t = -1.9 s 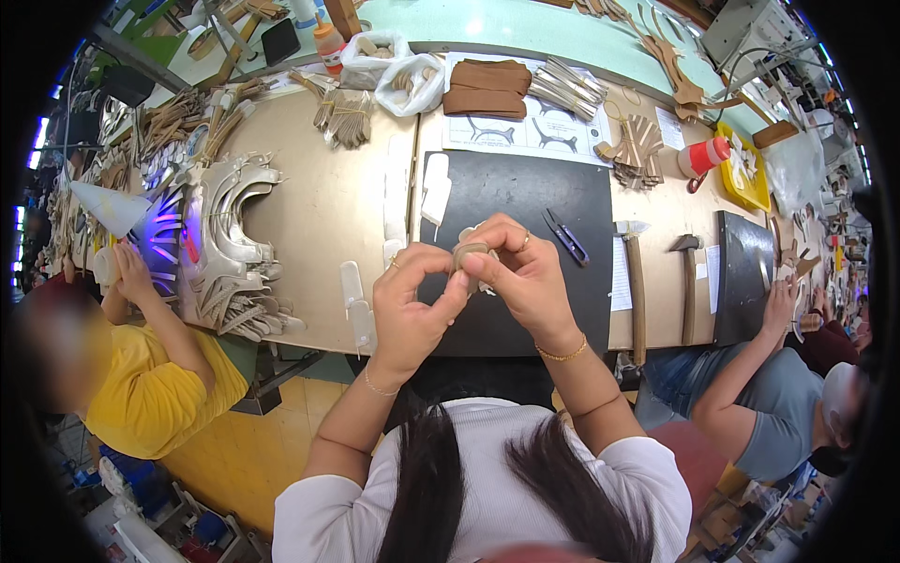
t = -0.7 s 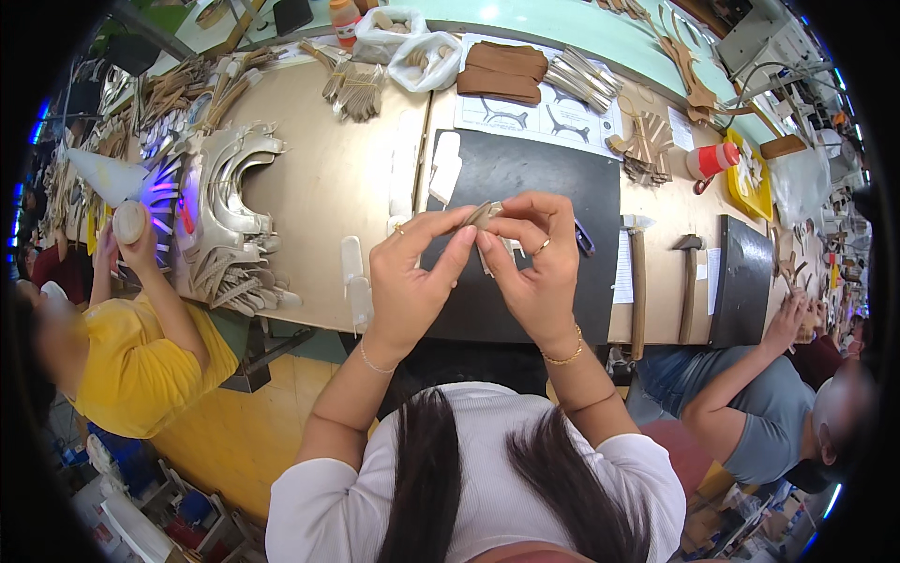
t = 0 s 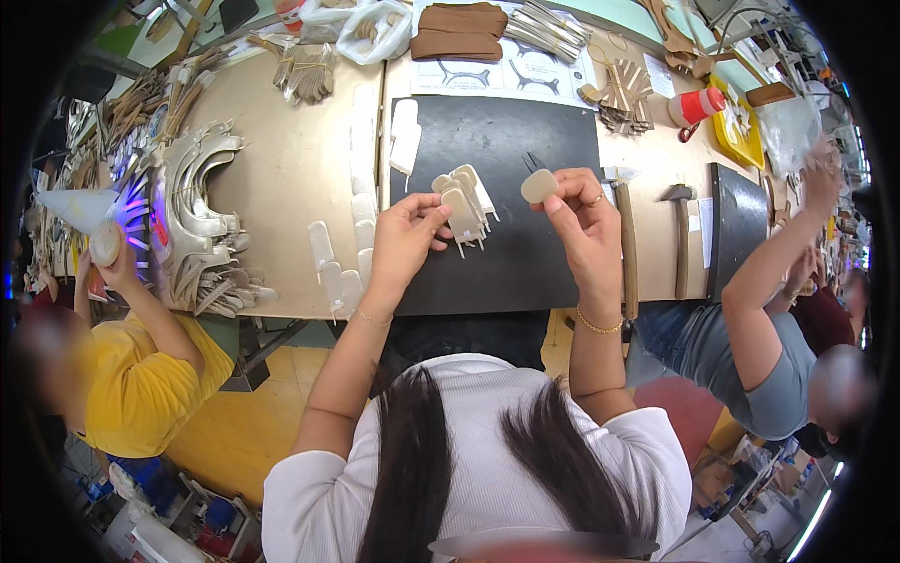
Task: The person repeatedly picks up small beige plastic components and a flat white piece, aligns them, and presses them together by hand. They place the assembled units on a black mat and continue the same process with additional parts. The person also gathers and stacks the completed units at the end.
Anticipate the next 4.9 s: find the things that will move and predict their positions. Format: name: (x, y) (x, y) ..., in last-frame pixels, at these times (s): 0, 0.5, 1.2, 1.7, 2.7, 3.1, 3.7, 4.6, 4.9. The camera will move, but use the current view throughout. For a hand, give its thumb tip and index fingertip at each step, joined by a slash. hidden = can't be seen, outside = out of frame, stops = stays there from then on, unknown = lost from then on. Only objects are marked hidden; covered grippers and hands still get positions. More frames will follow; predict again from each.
flat white pronged piece: (321, 243) (317, 243) (303, 208) (422, 240) (425, 249) (430, 251) (433, 249) (442, 238) (460, 220)
small beige rounded pad: (539, 186) (520, 224) (508, 201) (425, 225) (424, 225) (429, 228) (430, 226) (438, 217) (451, 203)
left hand: (449, 205)/(447, 198) (322, 247)/(300, 233) (303, 214)/(296, 198) (420, 247)/(419, 208) (420, 240)/(421, 215) (426, 245)/(424, 217) (429, 242)/(427, 214) (437, 238)/(398, 194) (330, 282)/(312, 258)
right hand: (546, 199)/(544, 199) (528, 225)/(539, 226) (520, 204)/(524, 203) (448, 226)/(452, 219) (449, 221)/(458, 210) (442, 223)/(451, 220) (441, 221)/(448, 215) (442, 213)/(447, 205) (460, 209)/(464, 190)

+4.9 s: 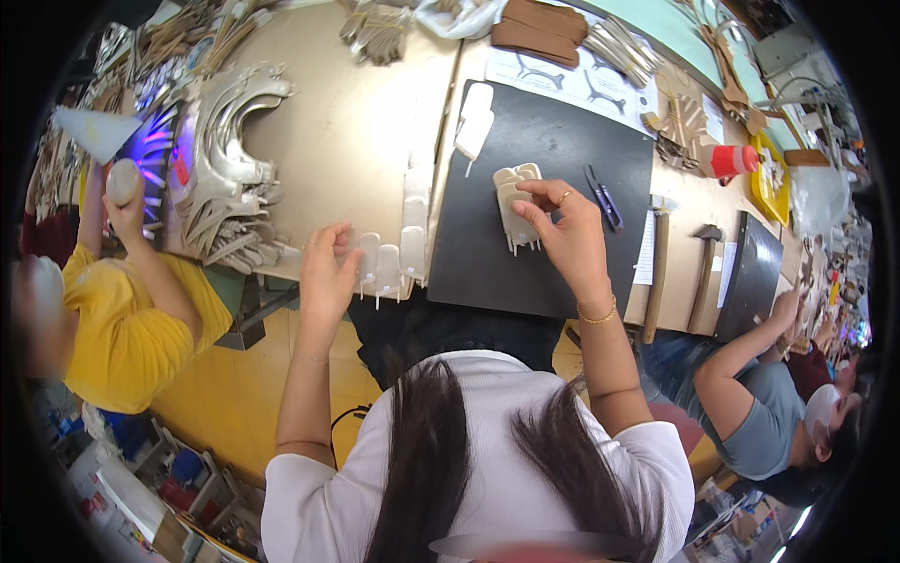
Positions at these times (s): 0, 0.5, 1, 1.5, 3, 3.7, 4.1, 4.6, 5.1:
flat white pronged piece: (367, 259) (370, 260) (330, 224) (342, 195) (476, 235) (465, 250) (471, 255) (477, 257) (491, 242)
small beige rounded pad: hidden hidden hidden hidden (470, 224) (460, 230) (463, 229) (476, 228) (491, 217)
small beige rounded pad: hidden hidden hidden hidden (472, 225) (461, 231) (464, 230) (477, 230) (493, 219)
left hand: (362, 253)/(346, 224) (368, 270)/(354, 265) (335, 238)/(323, 222) (348, 207)/(345, 196) (470, 248)/(472, 205) (458, 247)/(461, 224) (463, 244)/(468, 222) (474, 248)/(473, 230) (491, 240)/(487, 229)
right hand: (519, 206)/(525, 188) (523, 118)/(527, 101) (453, 8)/outside (454, 19)/(450, 18) (488, 232)/(497, 227) (477, 240)/(489, 238) (479, 233)/(486, 220) (488, 234)/(491, 220) (502, 220)/(497, 205)

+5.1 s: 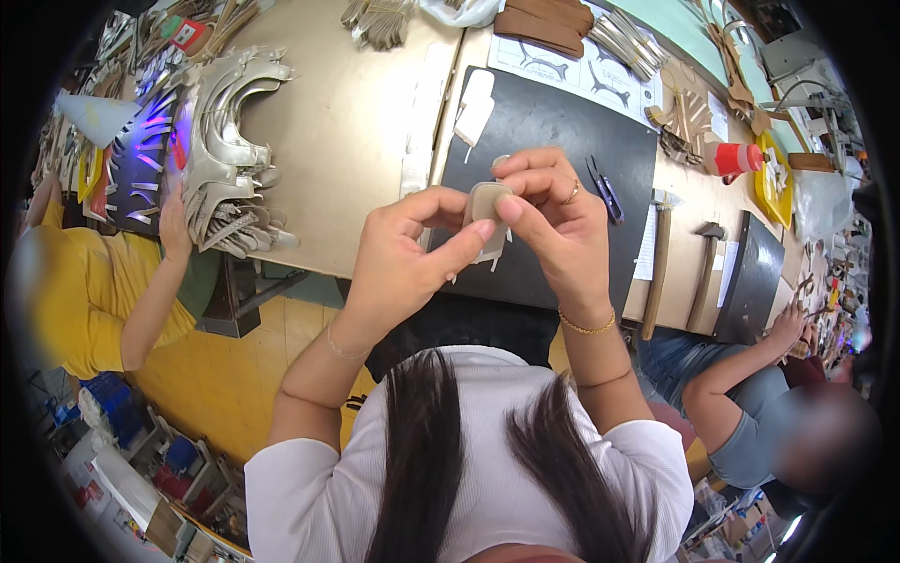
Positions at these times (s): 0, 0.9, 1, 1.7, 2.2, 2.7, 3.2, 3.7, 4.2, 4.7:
flat white pronged piece: (487, 225) (498, 194) (493, 177) (489, 162) (487, 171) (489, 169) (504, 189) (505, 211) (494, 205) (494, 205)
small beige rounded pad: (488, 201) (496, 176) (489, 166) (485, 145) (488, 158) (491, 158) (495, 163) (502, 194) (486, 190) (486, 190)
small beige rounded pad: (489, 203) (503, 182) (502, 168) (492, 148) (482, 164) (483, 165) (571, 164) (607, 175) (594, 161) (560, 167)
left hand: (487, 224)/(483, 214) (490, 210)/(482, 198) (490, 199)/(487, 181) (484, 176)/(485, 136) (470, 186)/(472, 156) (465, 172)/(465, 160) (457, 162)/(472, 155) (486, 196)/(488, 191) (373, 261)/(355, 227) (383, 272)/(367, 257)
right hand: (499, 204)/(494, 188) (489, 190)/(499, 180) (497, 180)/(521, 163) (493, 167)/(496, 151) (491, 181)/(495, 168) (490, 184)/(497, 178) (579, 178)/(578, 172) (610, 188)/(612, 183) (594, 174)/(601, 169) (565, 183)/(572, 174)

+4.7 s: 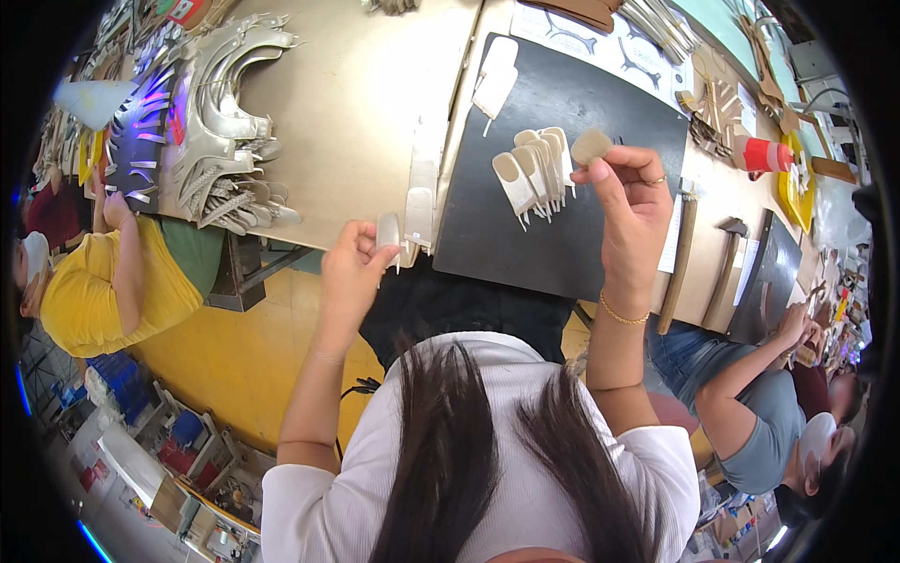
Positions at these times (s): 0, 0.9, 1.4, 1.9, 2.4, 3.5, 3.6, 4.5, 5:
flat white pronged piece: (388, 236) (515, 187) (515, 188) (518, 190) (514, 192) (512, 201) (512, 201) (522, 211) (514, 213)
small beige rounded pad: (591, 148) (515, 185) (509, 167) (515, 171) (511, 167) (513, 175) (513, 176) (527, 185) (518, 186)
left hand: (392, 250)/(375, 233) (504, 205)/(499, 147) (505, 212)/(502, 156) (510, 217)/(507, 159) (507, 188)/(507, 157) (498, 190)/(499, 176) (498, 191)/(499, 178) (514, 206)/(508, 194) (506, 194)/(501, 190)
right hand: (596, 165)/(603, 156) (530, 200)/(531, 193) (524, 181)/(527, 177) (532, 182)/(534, 180) (522, 184)/(531, 179) (522, 186)/(529, 175) (523, 186)/(529, 175) (533, 190)/(541, 183) (591, 167)/(546, 163)

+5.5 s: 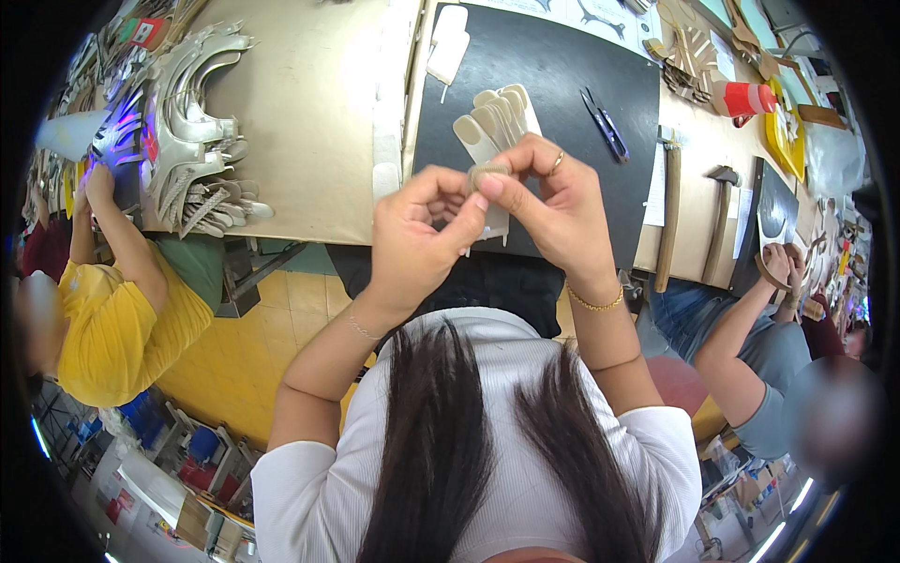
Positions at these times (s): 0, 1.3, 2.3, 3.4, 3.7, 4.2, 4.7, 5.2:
flat white pronged piece: (489, 204) (477, 150) (477, 150) (477, 150) hidden hidden hidden hidden
flat white pronged piece: (385, 182) (360, 177) (390, 104) (445, 121) (445, 118) (457, 118) (469, 129) (462, 117)
small beige rounded pad: (488, 179) (464, 134) (464, 134) hidden hidden hidden hidden hidden
small beige rounded pad: hidden hidden outside (548, 108) (536, 112) (473, 118) (466, 111) (457, 101)
small beige rounded pad: hidden hidden outside (549, 110) (538, 113) (475, 120) (467, 113) (458, 102)
left hand: (483, 196)/(479, 193) (365, 187)/(357, 179) (391, 112)/(387, 95) (444, 129)/(439, 95) (442, 126)/(434, 93) (454, 138)/(441, 91) (460, 151)/(447, 105) (456, 140)/(443, 95)
right hand: (479, 183)/(483, 171) outside outside (546, 105)/(539, 83) (550, 115)/(542, 104) (485, 127)/(493, 125) (482, 124)/(493, 122) (474, 112)/(490, 110)

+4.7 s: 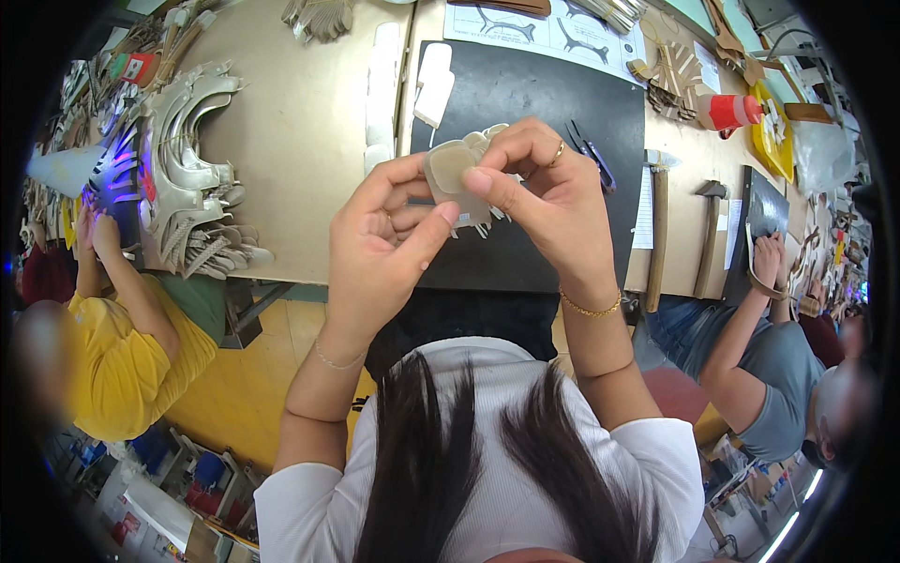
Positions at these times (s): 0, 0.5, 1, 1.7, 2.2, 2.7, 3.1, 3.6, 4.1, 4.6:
flat white pronged piece: (457, 183) (450, 170) (446, 184) (448, 191) (463, 188) (465, 200) (467, 205) (471, 208) (452, 169) (458, 174)
small beige rounded pad: (453, 167) (444, 156) (437, 166) (443, 175) (456, 168) (463, 184) (466, 190) (470, 188) (451, 152) (457, 159)
small beige rounded pad: (454, 169) (445, 158) (438, 167) (445, 176) (457, 169) (465, 185) (467, 193) (471, 191) (455, 154) (462, 159)
left hand: (450, 205)/(435, 158) (445, 194)/(431, 148) (433, 191)/(421, 152) (436, 194)/(430, 162) (446, 190)/(440, 169) (454, 205)/(449, 185) (457, 212)/(450, 194) (458, 208)/(448, 194) (452, 188)/(446, 131) (454, 197)/(449, 145)
right hand: (469, 180)/(480, 176) (461, 167)/(477, 163) (456, 181)/(476, 177) (459, 192)/(464, 175) (467, 185)/(473, 173) (464, 193)/(464, 175) (461, 201)/(466, 183) (458, 203)/(467, 182) (463, 183)/(474, 158) (464, 187)/(473, 169)

